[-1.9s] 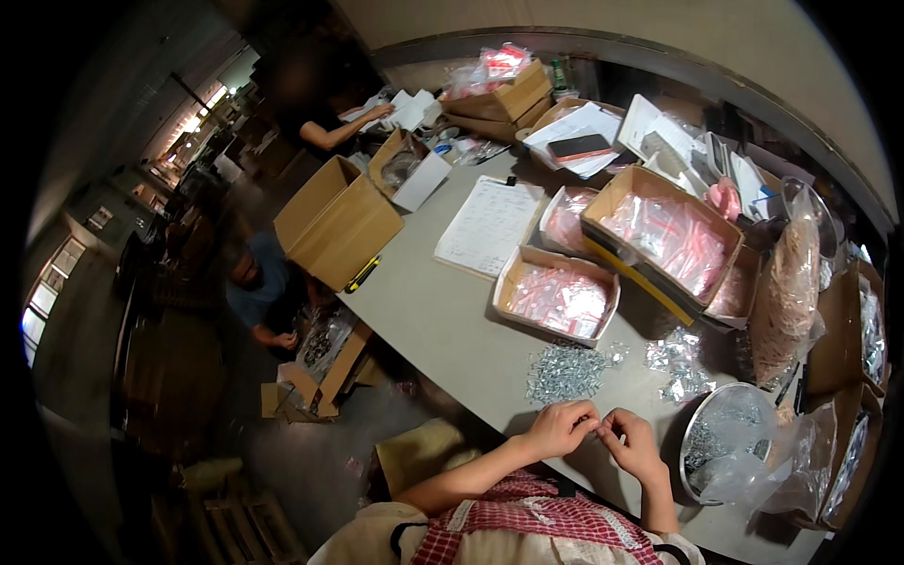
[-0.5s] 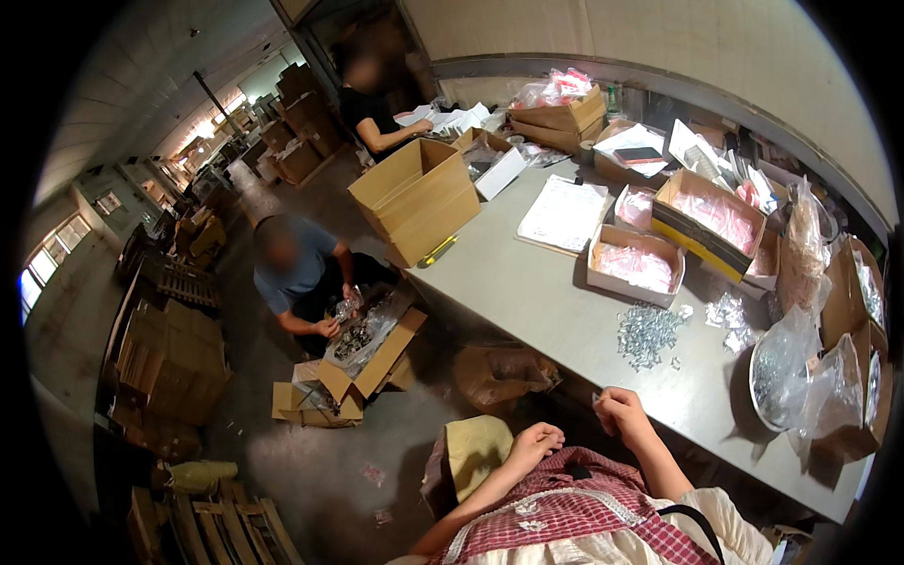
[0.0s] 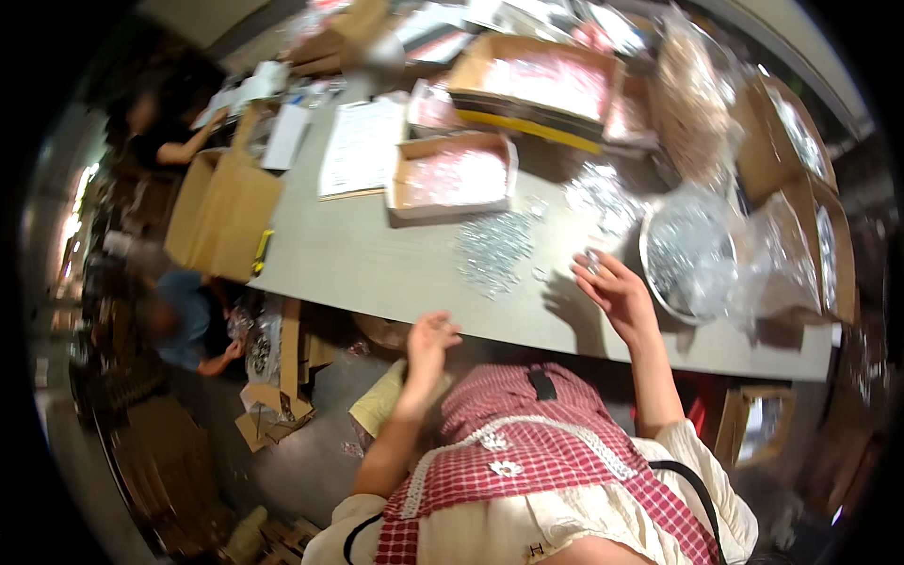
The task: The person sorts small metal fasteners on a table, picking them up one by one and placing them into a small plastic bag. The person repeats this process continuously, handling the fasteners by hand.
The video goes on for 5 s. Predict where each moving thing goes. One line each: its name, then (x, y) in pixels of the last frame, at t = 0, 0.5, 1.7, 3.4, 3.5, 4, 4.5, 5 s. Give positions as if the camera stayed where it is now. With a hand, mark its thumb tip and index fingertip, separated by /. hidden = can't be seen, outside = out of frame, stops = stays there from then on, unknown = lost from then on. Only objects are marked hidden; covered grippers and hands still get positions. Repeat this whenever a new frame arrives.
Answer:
small clear zip bag: (590, 261) (569, 247) (581, 222) hidden hidden hidden hidden hidden
small clear zip bag: hidden hidden (480, 181) (498, 241) (498, 240) (502, 264) (491, 270) (495, 254)
left hand: (448, 326)/(446, 314) (441, 275)/(448, 270) (486, 177)/(485, 182) (490, 234)/(488, 228) (488, 231)/(486, 226) (506, 257)/(503, 277) (495, 259)/(491, 274) (494, 262)/(494, 236)
right hand: (599, 278)/(588, 251) (579, 242)/(570, 242) (578, 215)/(580, 218) (506, 255)/(516, 257) (507, 255)/(517, 258) (496, 272)/(503, 275) (498, 265)/(504, 277) (506, 251)/(512, 259)

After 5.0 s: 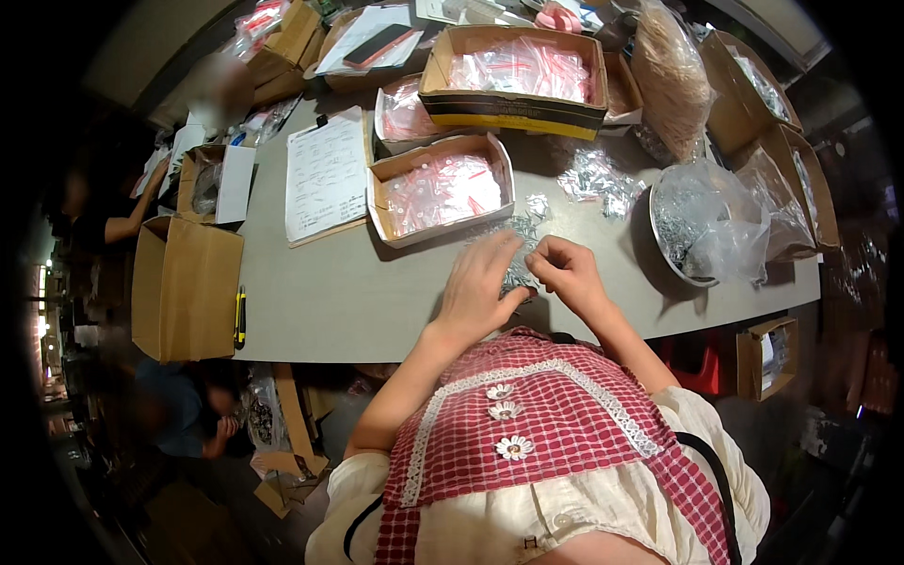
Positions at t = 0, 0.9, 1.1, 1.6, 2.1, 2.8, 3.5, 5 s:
small clear zip bag: (520, 267) (499, 273) (499, 271) (501, 271) (518, 272) (508, 269) (515, 255) (514, 233)
pinch of small metal screws: hidden (561, 278) (562, 274) (553, 277) (527, 266) hidden hidden hidden
left hand: (522, 276)/(518, 249) (508, 279)/(501, 260) (506, 279)/(499, 262) (509, 279)/(502, 262) (520, 286)/(514, 264) (511, 275)/(510, 254) (517, 250)/(511, 250) (497, 236)/(496, 229)
right hand: (529, 261)/(536, 267) (561, 288)/(568, 281) (561, 280)/(569, 274) (559, 284)/(566, 280) (538, 273)/(534, 259) (524, 272)/(524, 263) (523, 258)/(527, 258) (520, 256)/(537, 254)

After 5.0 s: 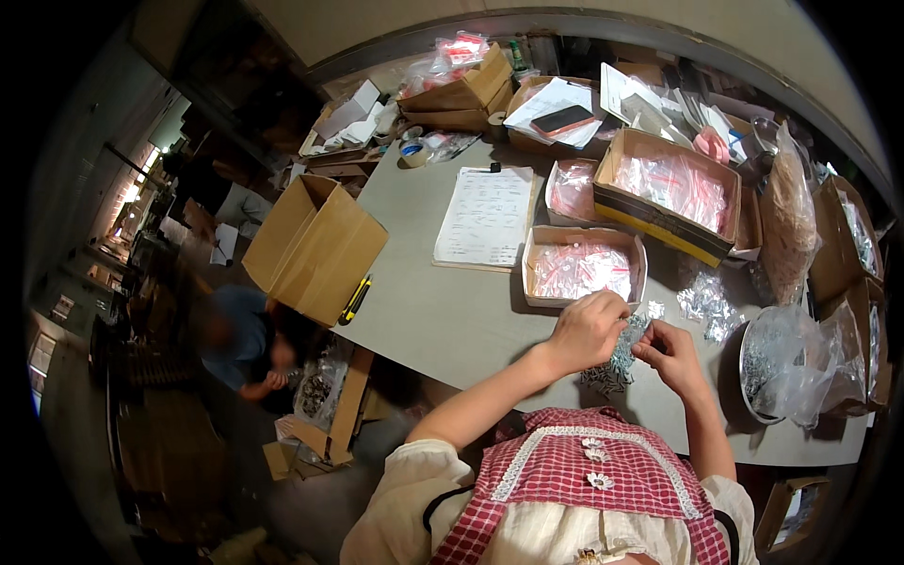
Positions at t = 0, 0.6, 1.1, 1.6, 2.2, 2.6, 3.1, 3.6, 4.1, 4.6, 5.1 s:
small clear zip bag: (634, 328) (628, 362) (631, 347) (633, 363) (634, 375) (632, 384) (634, 367) (639, 362) (641, 358) (643, 357) (637, 366)
left hand: (622, 326)/(623, 320) (634, 358)/(621, 365) (626, 344)/(623, 342) (630, 355)/(627, 352) (643, 369)/(627, 381) (636, 376)/(628, 388) (628, 373)/(620, 372) (626, 372)/(640, 342) (629, 371)/(643, 341) (632, 368)/(645, 340) (625, 375)/(627, 361)
right hand: (632, 349)/(645, 352) (622, 372)/(629, 371) (631, 354)/(639, 356) (628, 372)/(639, 376) (628, 379)/(639, 381) (634, 385)/(639, 395) (638, 369)/(643, 376) (642, 360)/(647, 370) (639, 358)/(643, 364) (644, 355)/(645, 368) (636, 365)/(643, 366)

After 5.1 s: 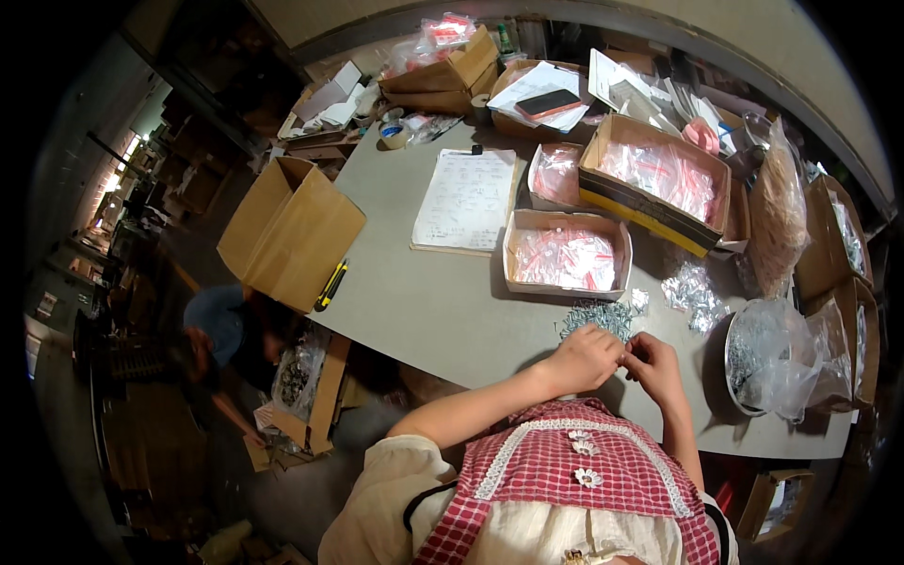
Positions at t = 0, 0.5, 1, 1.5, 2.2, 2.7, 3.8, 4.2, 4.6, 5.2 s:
small clear zip bag: (623, 355) (565, 342) (582, 336) (591, 336) (615, 341) (614, 342) (656, 334) (647, 337) hidden hidden
small clear zip bag: hidden hidden hidden hidden hidden hidden hidden hidden (584, 278) (618, 288)
pinch of small metal screws: hidden (619, 308) (633, 333) (628, 340) (624, 335) hidden hidden hidden hidden hidden
left hand: (611, 363)/(612, 349) (576, 350)/(571, 331) (593, 342)/(590, 325) (600, 344)/(597, 327) (613, 352)/(617, 331) (617, 355)/(624, 335) (624, 306)/(619, 308) (582, 271)/(569, 269) (596, 276)/(577, 274) (618, 275)/(620, 287)
right hand: (622, 353)/(629, 354) (605, 331)/(615, 308) (644, 327)/(630, 324) (635, 341)/(631, 332) (634, 343)/(633, 325) (632, 349)/(631, 330) (664, 324)/(660, 333) (659, 320)/(649, 325) (625, 327)/(619, 326) (625, 306)/(631, 288)

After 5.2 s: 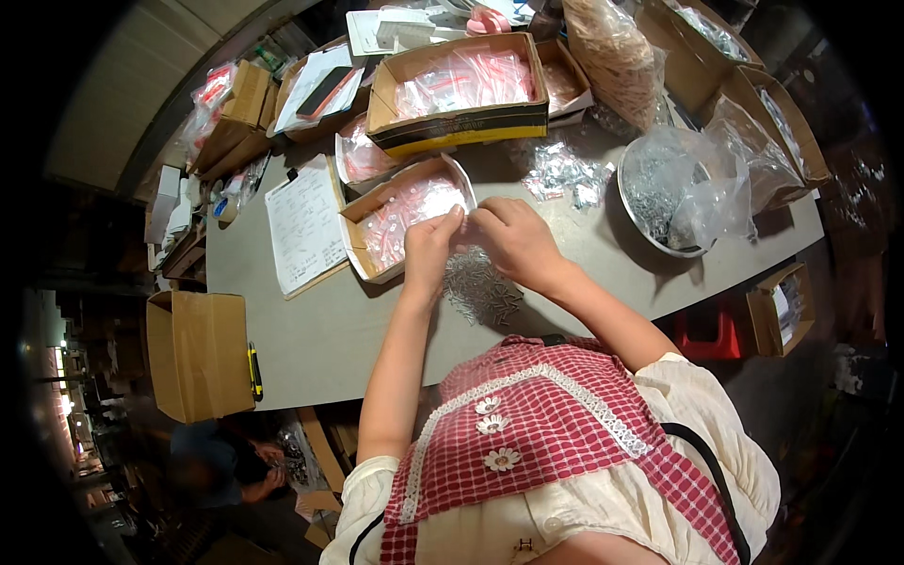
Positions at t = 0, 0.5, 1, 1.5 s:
small clear zip bag: (466, 223) (501, 257) (498, 267) (506, 276)
left hand: (458, 211)/(472, 219) (491, 252)/(487, 246) (491, 255)/(485, 253) (504, 272)/(501, 276)
right hand: (481, 236)/(476, 216) (508, 263)/(509, 266) (507, 281)/(526, 281) (506, 287)/(520, 283)

